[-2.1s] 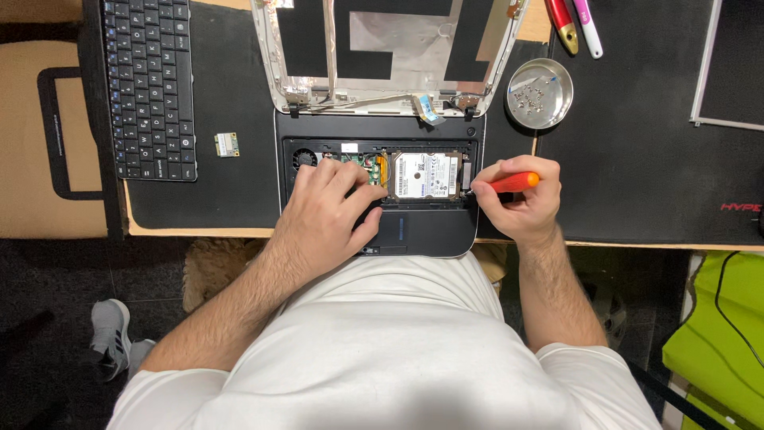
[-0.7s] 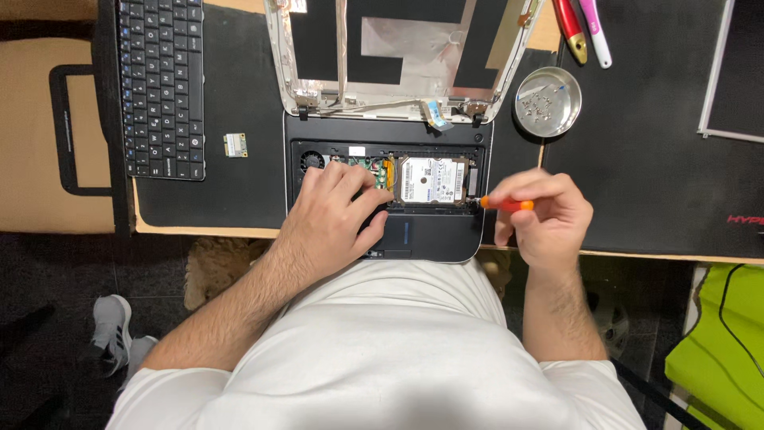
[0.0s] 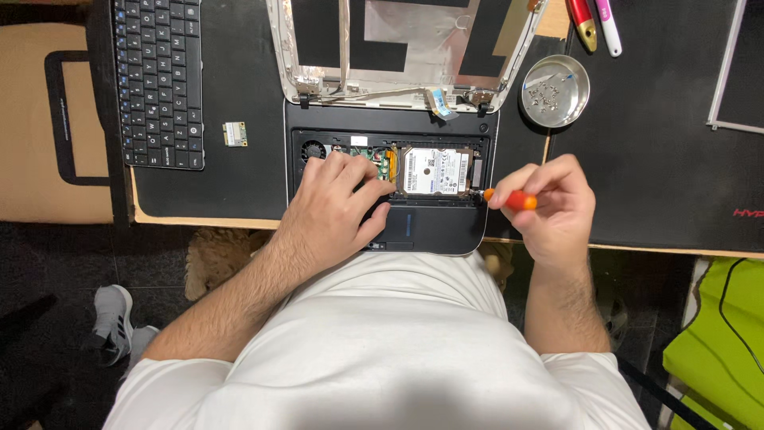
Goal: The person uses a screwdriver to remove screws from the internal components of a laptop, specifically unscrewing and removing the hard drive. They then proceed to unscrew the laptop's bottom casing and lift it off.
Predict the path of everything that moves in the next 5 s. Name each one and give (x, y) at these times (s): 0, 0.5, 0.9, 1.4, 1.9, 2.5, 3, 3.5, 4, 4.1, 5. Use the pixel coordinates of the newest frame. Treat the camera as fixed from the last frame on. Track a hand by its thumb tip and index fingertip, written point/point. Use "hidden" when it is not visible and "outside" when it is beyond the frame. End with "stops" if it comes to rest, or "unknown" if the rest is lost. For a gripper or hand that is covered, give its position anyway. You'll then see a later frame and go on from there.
red and orange screwdriver: (507, 198) (503, 192) (502, 192) (515, 187) (527, 176) (613, 114) (631, 124) (434, 187) (420, 189) (423, 188) (397, 199)
right hand: (519, 215)/(528, 191) (527, 192)/(515, 185) (529, 189)/(508, 180) (536, 198)/(543, 167) (572, 177)/(540, 149) (578, 98)/(590, 99) (606, 105)/(615, 106) (410, 191)/(427, 174) (404, 195)/(413, 180) (405, 195)/(414, 179) (394, 198)/(388, 195)

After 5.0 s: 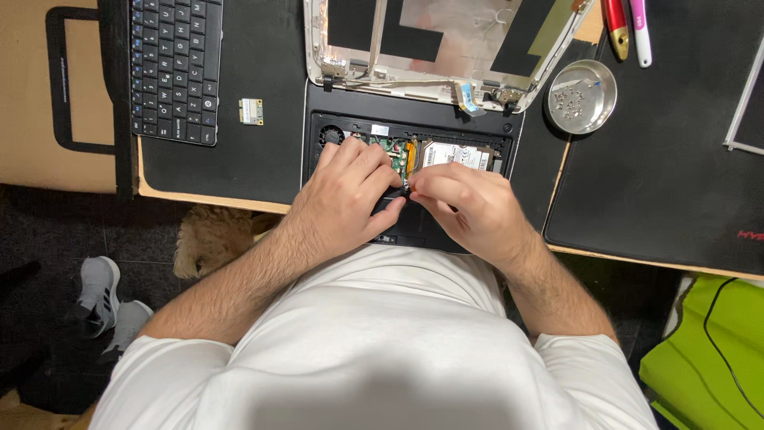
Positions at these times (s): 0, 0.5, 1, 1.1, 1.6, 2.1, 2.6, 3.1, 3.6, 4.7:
red and orange screwdriver: (417, 193) (432, 188) (437, 195) (432, 192) (429, 187) (430, 191) (437, 193) (435, 199) (447, 183) (683, 130)
left hand: (403, 196)/(393, 186) (401, 195)/(393, 186) (401, 196)/(392, 188) (400, 196)/(392, 188) (400, 197)/(393, 187) (401, 197)/(391, 188) (400, 196)/(392, 188) (400, 197)/(392, 189) (401, 196)/(394, 187) (404, 205)/(374, 192)
right hand: (413, 192)/(409, 188) (444, 194)/(436, 172) (424, 212)/(435, 185) (430, 199)/(421, 186) (449, 183)/(426, 181) (455, 184)/(424, 170) (463, 197)/(438, 163) (424, 214)/(437, 188) (455, 191)/(431, 175) (656, 107)/(662, 107)

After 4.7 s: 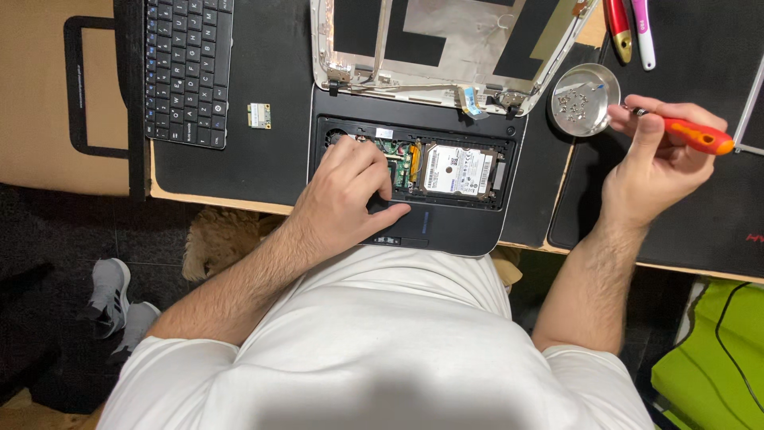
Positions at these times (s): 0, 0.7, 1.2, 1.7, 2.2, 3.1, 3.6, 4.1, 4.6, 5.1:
red and orange screwdriver: (685, 133) (609, 140) (458, 151) (451, 161) (455, 160) (453, 169) stops
left hand: (407, 207)/(378, 194) (408, 204)/(398, 183) (402, 201)/(396, 189) (402, 201)/(397, 189) (402, 202)/(399, 187) stops
right hand: (658, 110)/(664, 109) (569, 128)/(570, 127) (420, 163)/(435, 156) (415, 166)/(427, 162) (420, 166)/(433, 161) (418, 171)/(431, 169) stops

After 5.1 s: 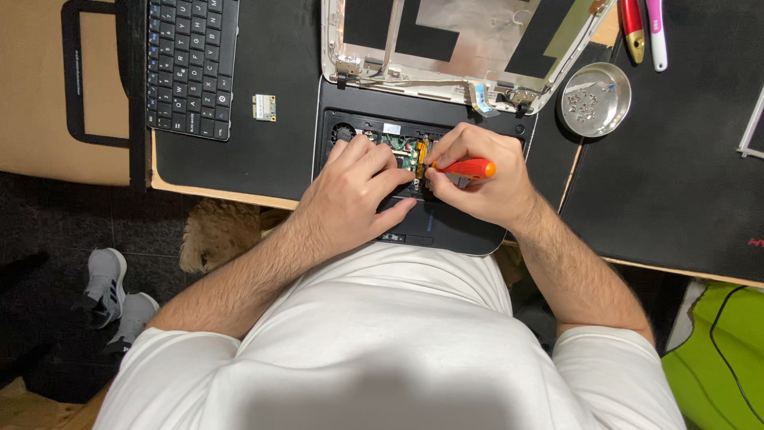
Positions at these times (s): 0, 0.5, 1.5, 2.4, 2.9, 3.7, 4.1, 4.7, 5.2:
red and orange screwdriver: (464, 168) (462, 170) (464, 175) (464, 188) (467, 177) stops
right hand: (427, 169)/(439, 167) (425, 170)/(435, 169) (426, 175)/(439, 173) (423, 188)/(433, 188) (428, 174)/(440, 174) (429, 174)/(441, 174) (429, 172)/(441, 174) (427, 175)/(438, 176) (429, 181)/(440, 180)

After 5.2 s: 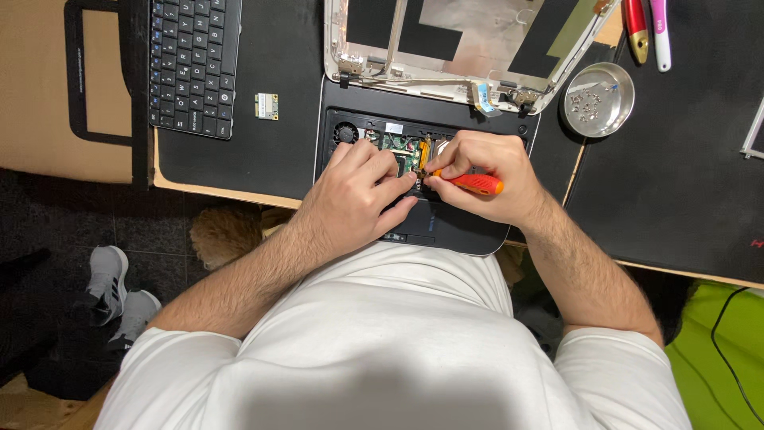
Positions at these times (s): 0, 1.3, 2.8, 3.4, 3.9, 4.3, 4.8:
left hand: (414, 195)/(411, 182) (413, 194)/(413, 180) (410, 190)/(407, 180) (408, 186)/(409, 157) (406, 185)/(408, 176) (407, 190)/(405, 188) (403, 186)/(404, 189)

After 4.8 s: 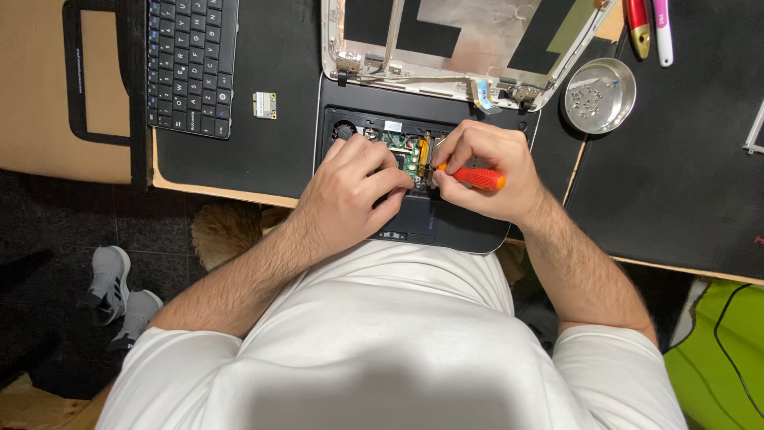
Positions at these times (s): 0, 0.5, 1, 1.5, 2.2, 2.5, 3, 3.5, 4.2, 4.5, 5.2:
red and orange screwdriver: (472, 177) (469, 177) (471, 176) (478, 173) (528, 188) (486, 153) (486, 145) (482, 151) (482, 153) (482, 152) (488, 155)
left hand: (402, 185)/(404, 187) (403, 184)/(403, 188) (403, 184)/(403, 188) (401, 179)/(411, 159) (397, 180)/(398, 173) (417, 169)/(418, 155) (426, 179)/(420, 154) (426, 180)/(417, 153) (424, 181)/(419, 154) stops
right hand: (432, 171)/(446, 176) (431, 172)/(443, 175) (432, 170)/(446, 175) (437, 168)/(451, 171) (485, 181)/(520, 169) (449, 149)/(468, 143) (447, 138)/(469, 141) (447, 140)/(466, 146) (448, 144)/(464, 147) (447, 143)/(466, 147) (452, 147)/(469, 150)

